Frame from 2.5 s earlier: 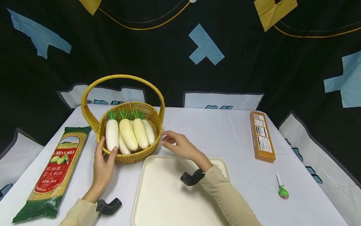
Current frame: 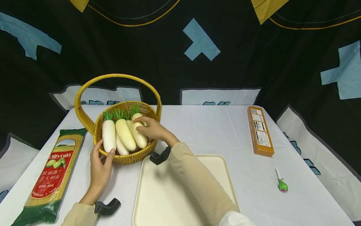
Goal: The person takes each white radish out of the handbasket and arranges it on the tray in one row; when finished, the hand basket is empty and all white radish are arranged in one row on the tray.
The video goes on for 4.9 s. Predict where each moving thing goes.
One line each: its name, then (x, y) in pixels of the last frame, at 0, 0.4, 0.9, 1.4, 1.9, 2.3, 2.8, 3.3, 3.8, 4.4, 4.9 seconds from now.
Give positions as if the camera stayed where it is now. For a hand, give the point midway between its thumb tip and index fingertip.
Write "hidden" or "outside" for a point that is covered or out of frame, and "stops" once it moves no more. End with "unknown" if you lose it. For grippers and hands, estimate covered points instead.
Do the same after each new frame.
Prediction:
pale yellowish radish with green top: (139, 131) (142, 129) (151, 147) (150, 189) (148, 201) (147, 201) (142, 201) stops
right hand: (132, 124) (137, 123) (148, 139) (146, 181) (142, 195) (141, 195) (143, 192) (150, 170) (146, 135) (136, 121) (127, 122)

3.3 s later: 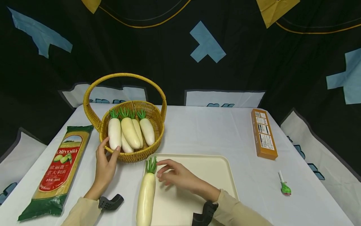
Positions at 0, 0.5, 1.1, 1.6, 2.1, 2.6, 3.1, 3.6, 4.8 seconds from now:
pale yellowish radish with green top: (130, 132) (130, 132) (130, 132) (130, 132) (130, 132) (129, 133) (130, 133) (131, 131) (156, 152)
right hand: (154, 168) (151, 134) (142, 120) (132, 121) (129, 125) (129, 126) (126, 128) (127, 128) (155, 151)

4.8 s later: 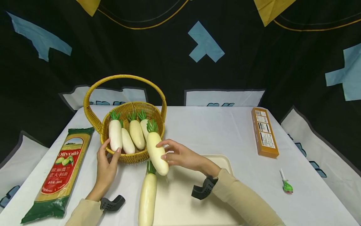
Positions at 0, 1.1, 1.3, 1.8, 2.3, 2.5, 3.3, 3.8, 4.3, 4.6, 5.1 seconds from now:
pale yellowish radish with green top: (157, 153) (166, 196) stops
right hand: (155, 151) (159, 201) (157, 201) (158, 198) (161, 186) (162, 171) (156, 122) (146, 115) (144, 118) (148, 120) (144, 126)

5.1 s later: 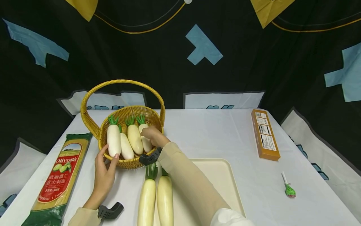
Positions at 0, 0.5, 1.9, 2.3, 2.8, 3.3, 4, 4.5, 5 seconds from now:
white radish with green top: (146, 137) (145, 136) (142, 136) (164, 151) (185, 188) (182, 199) (179, 201) stops
right hand: (143, 130) (140, 129) (139, 130) (162, 145) (179, 182) (176, 195) (174, 200) (177, 193) (174, 169)

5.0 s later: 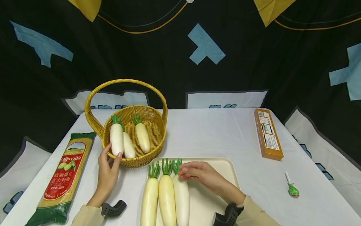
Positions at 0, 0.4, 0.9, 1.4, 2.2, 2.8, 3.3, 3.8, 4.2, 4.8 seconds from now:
pale yellowish radish with green top: (143, 137) (143, 137) (143, 137) (143, 137) (144, 137) (142, 137) (137, 133) (143, 132) (160, 147) (198, 179)
right hand: (176, 168) (156, 146) (144, 128) (141, 126) (142, 131) (133, 132) (131, 126) (140, 125) (157, 140) (189, 175)

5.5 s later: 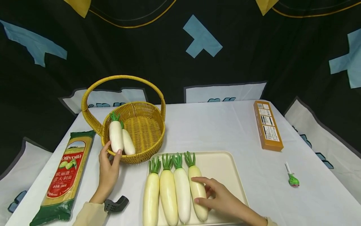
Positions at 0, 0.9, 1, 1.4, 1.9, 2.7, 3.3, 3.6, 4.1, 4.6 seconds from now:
right hand: (189, 188) (194, 180) (195, 179) (192, 170) (178, 148) (133, 125) (120, 124) (118, 127) (112, 132) (111, 131)

